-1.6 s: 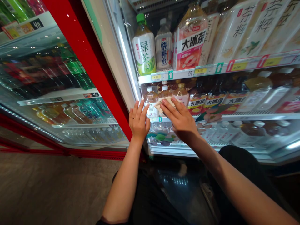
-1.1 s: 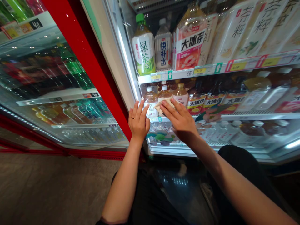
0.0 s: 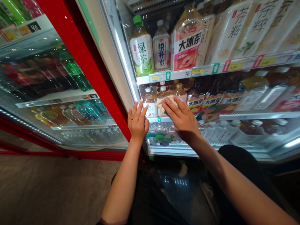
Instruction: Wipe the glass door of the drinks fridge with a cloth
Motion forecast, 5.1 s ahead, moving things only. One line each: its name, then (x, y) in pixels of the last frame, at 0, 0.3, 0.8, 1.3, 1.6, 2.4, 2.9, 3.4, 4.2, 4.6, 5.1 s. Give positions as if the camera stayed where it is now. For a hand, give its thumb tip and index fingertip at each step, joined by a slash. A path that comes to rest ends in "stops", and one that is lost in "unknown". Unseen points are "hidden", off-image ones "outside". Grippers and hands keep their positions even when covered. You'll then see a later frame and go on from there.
beige cloth: (167, 104) (170, 105) (170, 105) (165, 104) (177, 103) (175, 106) (181, 106) (188, 105) (196, 104) (198, 103) (202, 105)
left hand: (142, 118)/(148, 106) (142, 118)/(148, 106) (143, 117)/(149, 106) (143, 118)/(149, 106) (144, 118)/(151, 106) (151, 117)/(159, 105) (158, 117)/(167, 105) (166, 118)/(177, 108) (173, 119)/(183, 110) (175, 120)/(185, 110) (179, 118)/(192, 109)
right hand: (175, 116)/(164, 103) (176, 118)/(167, 105) (176, 118)/(166, 106) (174, 115)/(164, 103) (180, 116)/(172, 104) (183, 116)/(173, 105) (188, 116)/(179, 105) (193, 116)/(188, 104) (202, 115)/(197, 103) (205, 115)/(199, 103) (209, 116)/(202, 104)

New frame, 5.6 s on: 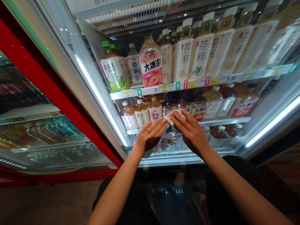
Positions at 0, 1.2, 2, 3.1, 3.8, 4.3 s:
beige cloth: (174, 116) (188, 114) (196, 114) (209, 111) (217, 113) (223, 111)
left hand: (159, 131)/(168, 125) (172, 127)/(183, 113) (179, 128)/(192, 113) (185, 132)/(199, 116) (195, 128)/(213, 112) (199, 128)/(216, 114)
right hand: (182, 125)/(173, 117) (194, 124)/(184, 115) (202, 125)/(194, 115) (209, 122)/(214, 109) (220, 122)/(222, 112) (224, 122)/(231, 109)

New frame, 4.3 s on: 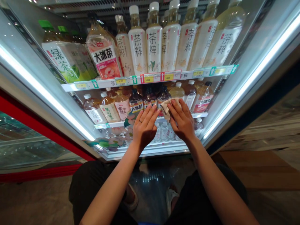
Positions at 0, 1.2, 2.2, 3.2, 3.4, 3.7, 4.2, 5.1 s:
beige cloth: (169, 106) (175, 109) (178, 109) (184, 109) (192, 106) (190, 110) (195, 107) (195, 106)
left hand: (150, 123)/(160, 109) (156, 123)/(166, 109) (162, 124)/(173, 110) (168, 121)/(182, 107) (169, 120)/(184, 107) (170, 122)/(184, 108) (172, 123)/(185, 110) (177, 126)/(189, 113)
right hand: (172, 117)/(170, 104) (180, 117)/(177, 105) (183, 117)/(183, 104) (190, 117)/(190, 103) (194, 115)/(197, 101) (197, 116)/(196, 102) (201, 115)/(200, 100) (200, 115)/(200, 101)

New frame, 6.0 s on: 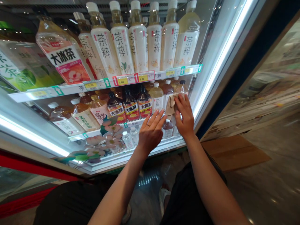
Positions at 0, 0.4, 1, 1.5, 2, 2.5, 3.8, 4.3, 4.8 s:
beige cloth: (173, 104) (174, 103) (176, 104) (177, 103) (176, 104) (177, 104) (182, 103) stops
left hand: (157, 127)/(167, 115) (157, 129)/(166, 116) (157, 130)/(166, 116) (158, 131)/(167, 118) (158, 131)/(168, 119) (158, 133)/(168, 120) (158, 133)/(169, 120) (159, 133)/(169, 121) (161, 132)/(172, 120)
right hand: (176, 111)/(176, 96) (179, 110)/(182, 95) (181, 110)/(182, 94) (180, 109)/(185, 93) (181, 110)/(184, 95) (181, 111)/(183, 95) (184, 108)/(192, 92) stops

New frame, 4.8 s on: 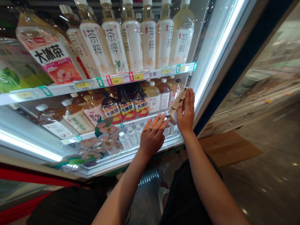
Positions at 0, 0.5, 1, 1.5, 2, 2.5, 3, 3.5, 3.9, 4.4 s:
beige cloth: (178, 101) (177, 102) (176, 102) (181, 100) (183, 98) (183, 98) (183, 97) (185, 95) (184, 95) (184, 97)
left hand: (159, 132)/(169, 119) (162, 129)/(171, 116) (161, 127)/(169, 115) (162, 127)/(171, 114) (164, 125)/(174, 114) (165, 126)/(176, 115) (166, 127)/(175, 115) (165, 127)/(175, 116) (165, 128)/(175, 117) (165, 129)/(175, 119)

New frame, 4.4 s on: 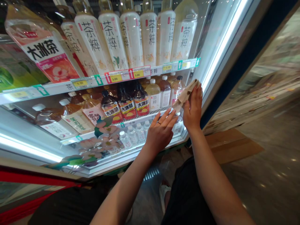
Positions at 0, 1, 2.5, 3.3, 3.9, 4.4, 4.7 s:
beige cloth: (186, 95) (184, 98) (189, 94) (187, 95) (196, 93) (196, 91) (194, 92)
right hand: (186, 102)/(194, 85) (187, 102)/(193, 86) (190, 99)/(197, 84) (190, 99)/(197, 83) (195, 98)/(206, 82) stops

